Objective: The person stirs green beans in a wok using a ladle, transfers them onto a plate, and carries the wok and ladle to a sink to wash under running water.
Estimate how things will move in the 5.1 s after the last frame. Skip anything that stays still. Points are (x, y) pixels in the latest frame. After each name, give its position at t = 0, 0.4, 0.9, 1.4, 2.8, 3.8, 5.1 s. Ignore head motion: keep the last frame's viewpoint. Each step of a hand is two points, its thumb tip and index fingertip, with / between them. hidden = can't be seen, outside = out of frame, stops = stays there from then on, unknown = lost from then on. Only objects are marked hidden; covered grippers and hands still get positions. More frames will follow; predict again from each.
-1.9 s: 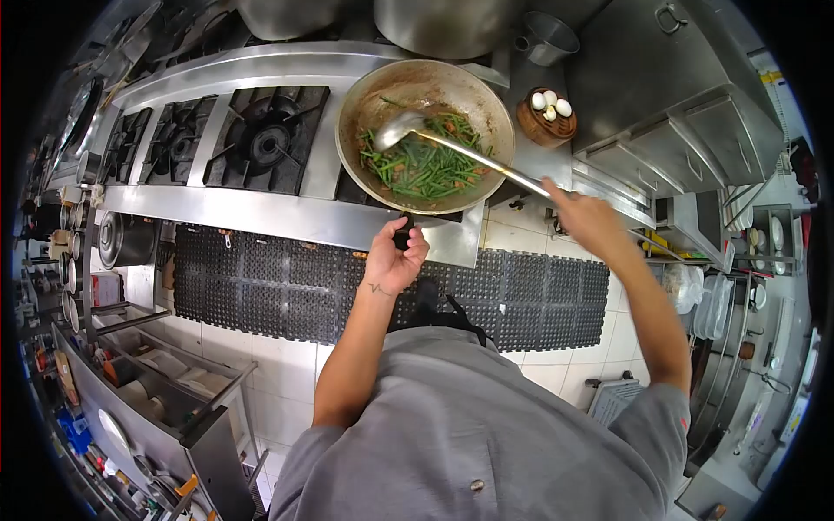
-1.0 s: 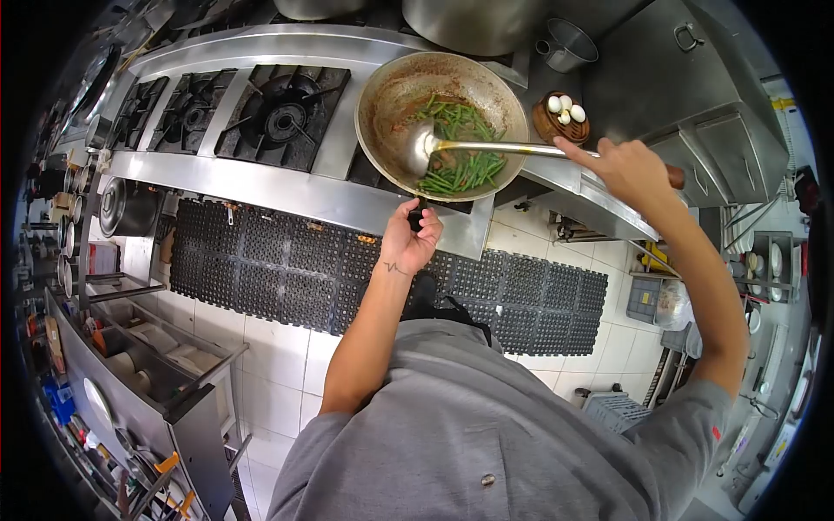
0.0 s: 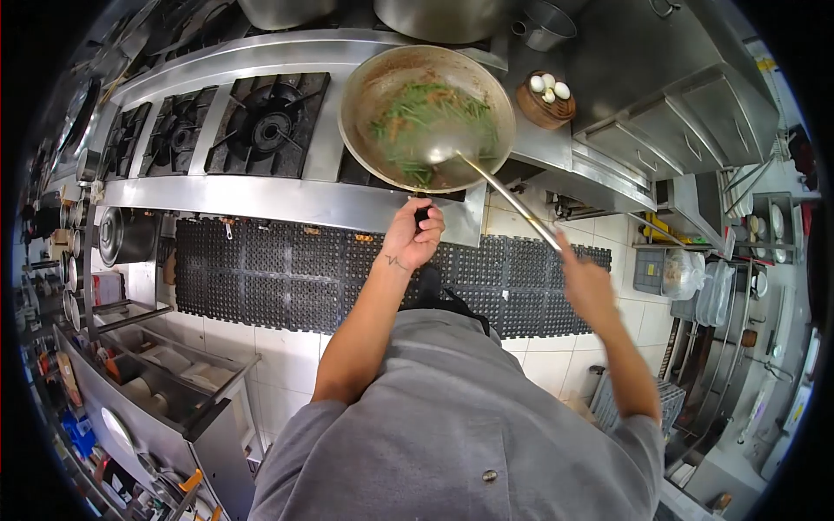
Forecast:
long steel ladle with wooden grip: (508, 197) (515, 231) (521, 154) (507, 162) (486, 220) (501, 179) (502, 144)
stir-fried green beans: (430, 128) (427, 120) (426, 121) (423, 127) (408, 135) (410, 140) (391, 133)
left hand: (426, 198)/(431, 205) (424, 199)/(431, 207) (424, 199)/(433, 208) (429, 198)/(435, 212) (426, 197)/(432, 211) (427, 198)/(431, 209) (303, 222)/(313, 222)
right hand: (569, 273)/(563, 234) (571, 301)/(567, 259) (529, 206)/(539, 180) (510, 217)/(520, 186) (493, 296)/(505, 251) (541, 246)/(536, 201) (514, 194)/(523, 164)

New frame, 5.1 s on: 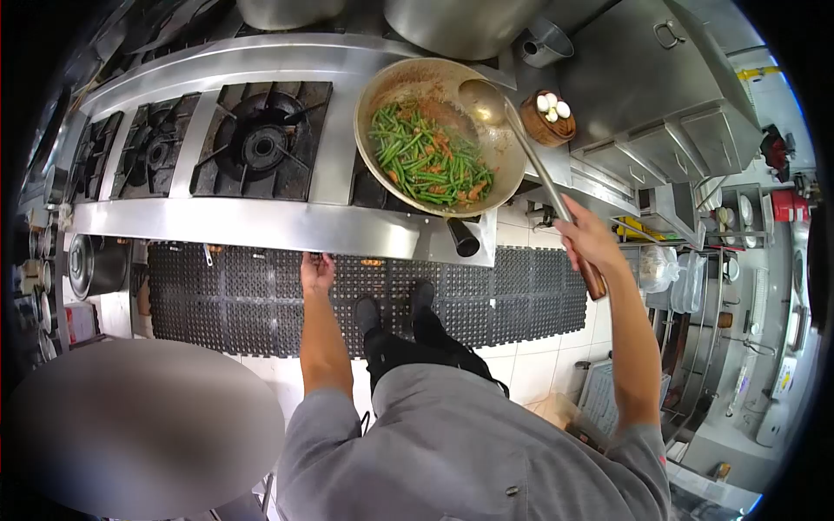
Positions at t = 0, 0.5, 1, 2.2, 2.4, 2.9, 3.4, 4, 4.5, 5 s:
metal wok with black handle: (442, 137) (442, 137) (442, 137) (440, 137) (441, 137) (434, 195) (424, 200) (248, 315) (146, 409) (125, 489)
long steel ladle with wooden grip: (543, 175) (503, 181) (555, 212) (537, 218) (553, 248) (579, 269) (558, 326) (344, 414) (132, 434) hidden
stir-fried green beans: (427, 156) (435, 171) (473, 181) (478, 167) (480, 165) (458, 219) (444, 233) (242, 354) (140, 438) (118, 497)
left hand: (303, 248)/(315, 248) (306, 251)/(314, 249) (528, 234)/(548, 234) (490, 223)/(493, 229) (489, 221)/(491, 228) (496, 300)/(494, 306) (506, 323)/(500, 323) (322, 434)/(325, 443) (187, 470)/(193, 478) (118, 484)/(120, 486)
right hand: (559, 224)/(560, 194) (572, 236)/(553, 199) (603, 272)/(597, 237) (557, 281)/(561, 249) (575, 301)/(578, 270) (592, 318)/(588, 292) (570, 342)/(554, 336) (407, 434)/(380, 418) (132, 429)/(142, 428) unknown

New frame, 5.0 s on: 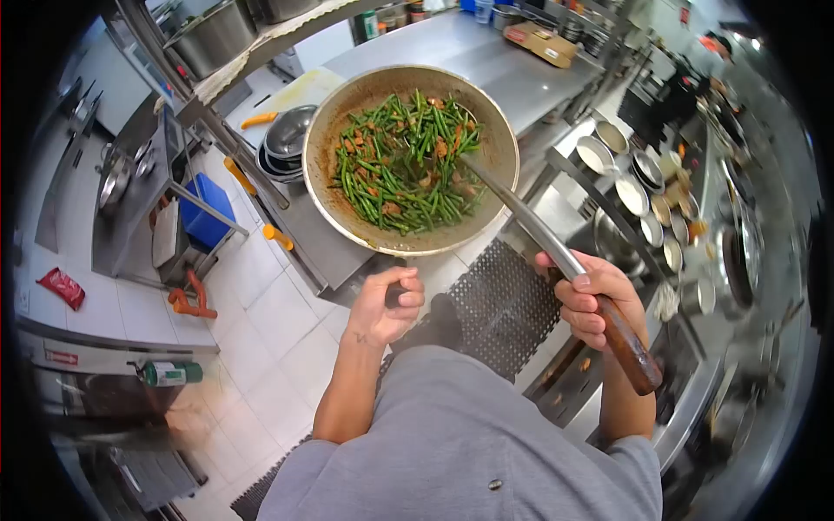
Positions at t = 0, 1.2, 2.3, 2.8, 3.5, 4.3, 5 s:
metal wok with black handle: (410, 159) (417, 72) (410, 86) (400, 102) (397, 132) (412, 72) (407, 62)
long steel ladle with wooden grip: (536, 228) (523, 59) (506, 58) (454, 111) (492, 110) (517, 33) (511, 79)
stir-fried green beans: (407, 163) (407, 99) (401, 109) (393, 126) (397, 159) (408, 97) (402, 96)
left hand: (409, 269)/(404, 277) (464, 138)/(470, 136) (470, 147)/(473, 152) (465, 145)/(469, 151) (479, 164)/(483, 172) (466, 132)/(471, 132) (458, 127)/(462, 134)
right hand: (581, 278)/(549, 258) (561, 60)/(544, 68) (563, 80)/(538, 77) (507, 114)/(486, 116) (535, 83)/(517, 108) (564, 30)/(542, 42) (561, 104)/(541, 81)

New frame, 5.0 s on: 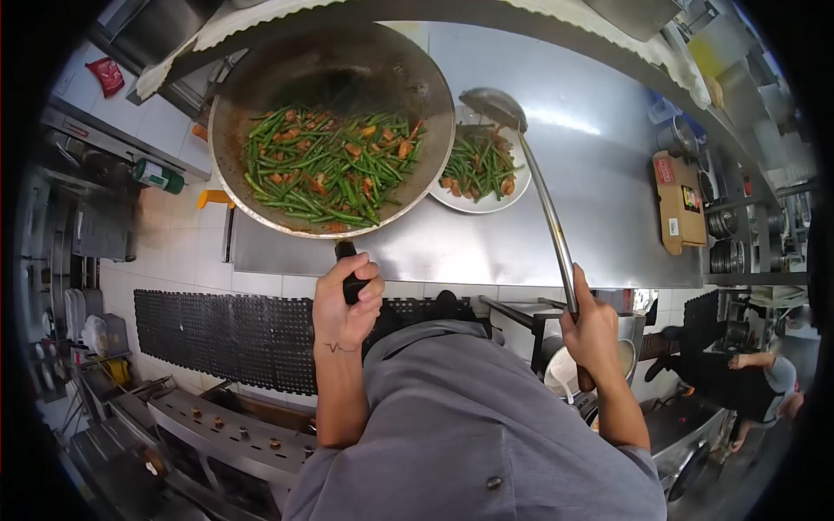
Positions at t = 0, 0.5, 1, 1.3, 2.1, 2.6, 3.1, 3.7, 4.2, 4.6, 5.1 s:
metal wok with black handle: (332, 130) (330, 133) (283, 142) (267, 155) (313, 139) (322, 131) (332, 130) (335, 128) (324, 130) (333, 102) (331, 116)
long steel ladle with wooden grip: (554, 224) (566, 224) (433, 241) (339, 266) (507, 215) (571, 234) (548, 235) (554, 235) (409, 156) (464, 184) (509, 160)
stir-fried green beans: (328, 164) (330, 168) (327, 160) (308, 171) (318, 171) (306, 163) (309, 158) (316, 157) (321, 155) (361, 113) (374, 146)
left hand: (358, 254)/(354, 265) (360, 253)/(365, 259) (342, 230)/(337, 243) (332, 249)/(329, 258) (345, 243)/(343, 252) (340, 234)/(340, 240) (346, 234)/(345, 243) (344, 235)/(346, 245) (354, 243)/(350, 256) (363, 200)/(356, 213) (362, 216)/(357, 226)
right hand: (570, 315)/(582, 266) (579, 303)/(581, 258) (459, 326)/(460, 277) (382, 334)/(374, 307) (608, 299)/(532, 261) (589, 288)/(572, 257) (558, 301)/(567, 258) (559, 316)/(570, 270) (450, 224)/(439, 171) (548, 230)/(513, 201) (553, 236)/(543, 186)

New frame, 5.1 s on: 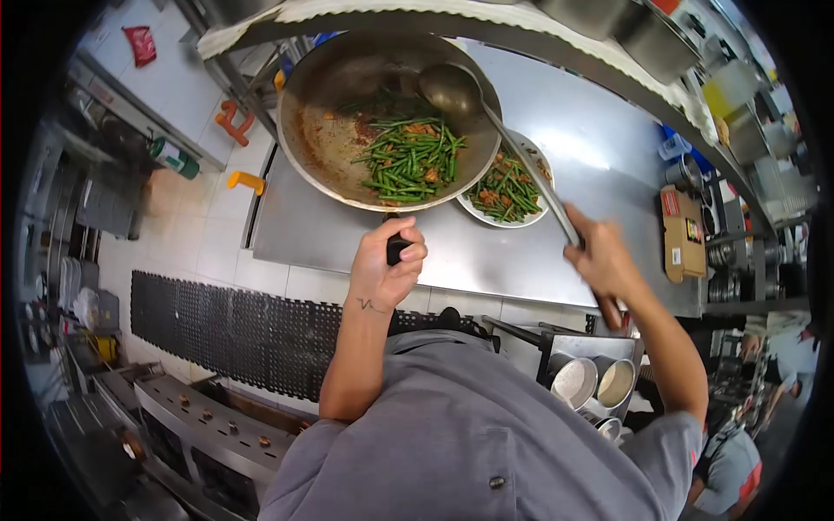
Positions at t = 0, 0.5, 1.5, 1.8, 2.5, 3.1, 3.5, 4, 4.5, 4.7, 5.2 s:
metal wok with black handle: (390, 120) (341, 129) (370, 124) (376, 118) (388, 121) (390, 123) (389, 122) (384, 122) (379, 123) (384, 122) (415, 97)
long steel ladle with wooden grip: (541, 182) (433, 242) (560, 193) (623, 234) (570, 260) (565, 259) (561, 253) (561, 242) (496, 189) (438, 176) (528, 195)
stir-fried green beans: (409, 156) (335, 158) (354, 158) (509, 182) stops
left hand: (406, 218)/(400, 226) (397, 216)/(396, 222) (388, 219)/(384, 225) (385, 209)/(378, 219) (382, 207)/(380, 218) (383, 211)/(382, 222) (383, 213)/(381, 224) (382, 218)/(378, 228) (397, 234)/(390, 246) (407, 231)/(399, 243) (435, 200)/(425, 212)
right hand: (575, 253)/(568, 209) (478, 307)/(452, 279) (614, 230)/(564, 209) (663, 290)/(626, 259) (574, 325)/(580, 292) (568, 330)/(581, 288) (569, 328)/(582, 285) (570, 307)/(577, 268) (512, 260)/(516, 213) (477, 255)/(473, 204) (584, 273)/(574, 237)

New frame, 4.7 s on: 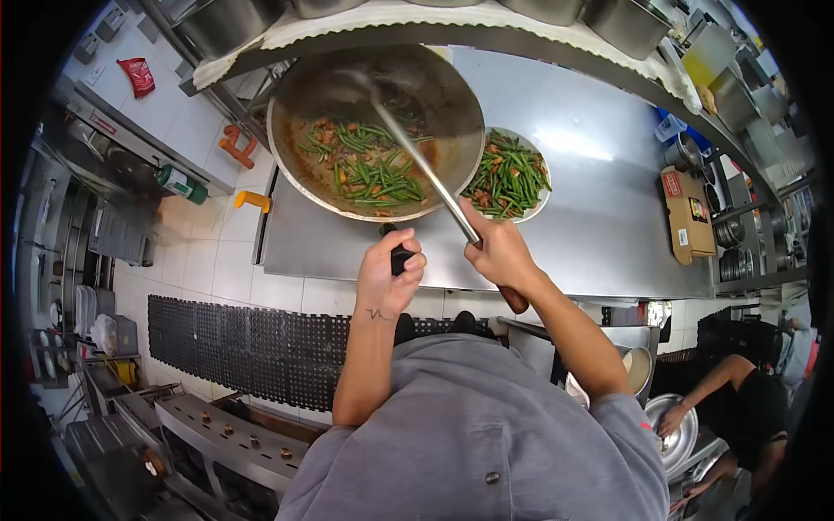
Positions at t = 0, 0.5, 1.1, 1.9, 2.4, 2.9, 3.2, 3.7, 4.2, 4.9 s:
metal wok with black handle: (375, 130) (402, 104) (431, 96) (440, 101) (444, 95) (446, 91) (451, 92) (438, 86) (432, 90) (421, 95)
long steel ladle with wooden grip: (433, 177) (523, 188) (518, 183) (515, 201) (531, 144) (551, 195) (564, 209) (566, 233) (570, 231) (540, 208)
left hand: (406, 231)/(400, 242) (431, 199)/(422, 211) (456, 191)/(448, 201) (452, 192)/(447, 203) (460, 190)/(454, 201) (468, 177)/(462, 186) (475, 179)/(471, 188) (466, 174)/(464, 183) (459, 177)/(456, 187) (451, 182)/(447, 192)
right hand: (477, 249)/(469, 200) (587, 259)/(572, 223) (567, 254)/(559, 222) (583, 257)/(566, 231) (566, 217)/(562, 179) (593, 265)/(585, 231) (603, 283)/(599, 250) (593, 306)/(593, 275) (584, 302)/(591, 267) (587, 267)/(577, 238)

